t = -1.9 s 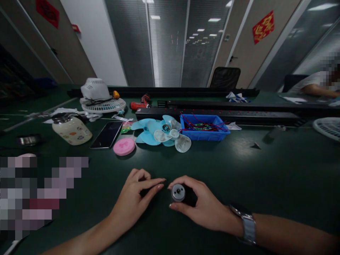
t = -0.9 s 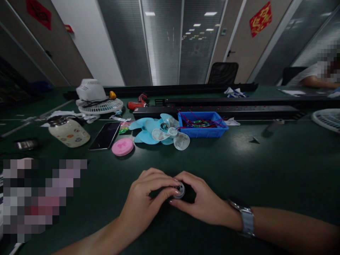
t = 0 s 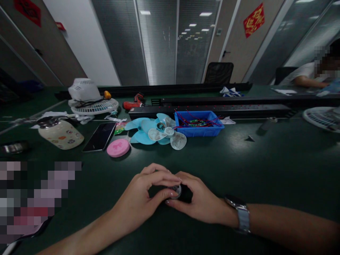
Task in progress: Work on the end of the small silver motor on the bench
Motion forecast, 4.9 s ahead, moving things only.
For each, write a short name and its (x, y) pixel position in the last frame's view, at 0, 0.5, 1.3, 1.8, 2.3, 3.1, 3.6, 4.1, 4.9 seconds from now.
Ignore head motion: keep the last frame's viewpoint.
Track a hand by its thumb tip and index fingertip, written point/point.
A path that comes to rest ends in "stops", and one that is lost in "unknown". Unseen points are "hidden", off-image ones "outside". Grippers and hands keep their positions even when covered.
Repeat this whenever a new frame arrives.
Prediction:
left hand: (172, 190)/(181, 181) (174, 193)/(182, 188) (162, 175)/(162, 169) (160, 185)/(163, 168) (171, 183)/(171, 178) (175, 193)/(178, 187) (174, 192)/(180, 183) (166, 176)/(163, 169) (160, 174)/(157, 165)
right hand: (168, 206)/(167, 191) (167, 212)/(167, 194) (169, 200)/(166, 183) (171, 198)/(166, 182) (168, 210)/(168, 193) (167, 210)/(164, 188) (168, 210)/(165, 189) (168, 210)/(165, 190) (169, 207)/(166, 186)

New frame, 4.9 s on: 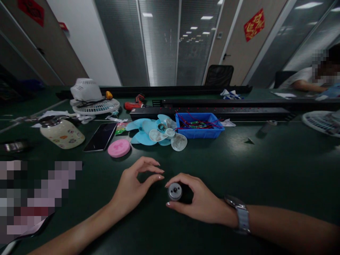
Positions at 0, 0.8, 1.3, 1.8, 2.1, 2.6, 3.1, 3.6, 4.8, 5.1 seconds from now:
left hand: (161, 175)/(158, 166) (177, 192)/(179, 173) (180, 193)/(173, 182) (175, 193)/(176, 186) (178, 194)/(169, 190) (158, 181)/(156, 174) (159, 185)/(163, 174) (177, 193)/(176, 184) (176, 199)/(176, 183) (173, 185)/(166, 178)
right hand: (169, 208)/(166, 187) (169, 206)/(169, 189) (169, 205)/(168, 188) (170, 206)/(167, 191) (168, 212)/(165, 194) (168, 211)/(161, 189) (168, 212)/(161, 189) (168, 210)/(165, 195) stops

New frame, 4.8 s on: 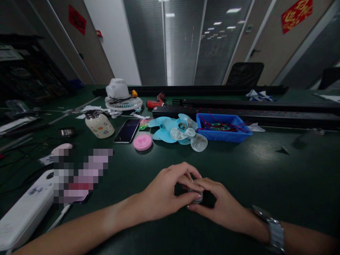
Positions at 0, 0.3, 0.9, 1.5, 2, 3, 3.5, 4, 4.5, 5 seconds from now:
left hand: (201, 198)/(202, 182) (198, 184)/(192, 176) (180, 176)/(182, 164) (198, 189)/(198, 183) (201, 191)/(195, 187) (182, 177)/(181, 165) (200, 187)/(198, 183) (200, 191)/(206, 175) (198, 190)/(198, 184) (177, 170)/(176, 164)

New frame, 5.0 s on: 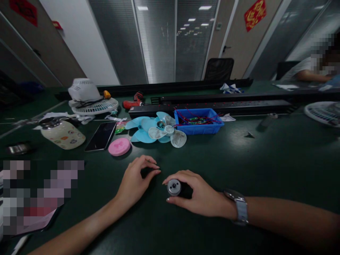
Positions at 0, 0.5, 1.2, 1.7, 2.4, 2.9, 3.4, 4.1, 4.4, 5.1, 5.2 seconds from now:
left hand: (157, 169)/(155, 164) (163, 173)/(162, 166) (172, 184)/(170, 184) (172, 184)/(174, 177) (161, 172)/(165, 163) (172, 185)/(177, 180) (172, 186)/(172, 181) (162, 170)/(160, 162) (161, 173)/(163, 162) (173, 185)/(176, 183) (172, 185)/(177, 181)

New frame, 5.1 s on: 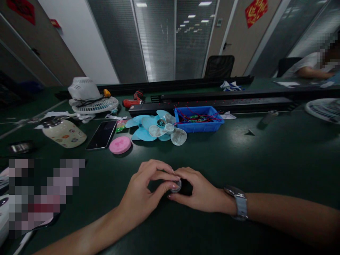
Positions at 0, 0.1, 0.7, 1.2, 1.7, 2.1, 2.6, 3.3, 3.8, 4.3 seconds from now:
left hand: (173, 182)/(177, 180) (172, 181)/(177, 178) (175, 183)/(170, 181) (166, 170)/(160, 169) (162, 168)/(163, 157) (167, 173)/(164, 169) (174, 182)/(175, 179) (174, 185)/(180, 178) (174, 185)/(178, 180) (175, 185)/(172, 181)

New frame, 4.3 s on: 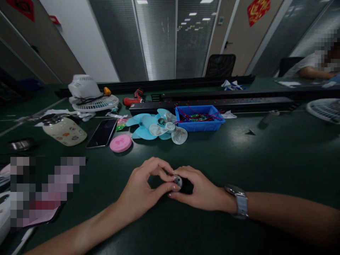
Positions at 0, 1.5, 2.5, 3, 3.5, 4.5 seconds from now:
left hand: (176, 184)/(173, 179) (164, 166)/(163, 162) (173, 182)/(179, 173) (174, 182)/(171, 180) (175, 183)/(176, 177) (163, 170)/(164, 158)
right hand: (170, 200)/(167, 180) (171, 200)/(167, 182) (171, 198)/(168, 182) (171, 199)/(169, 182) (171, 198)/(172, 185) (173, 198)/(166, 181)

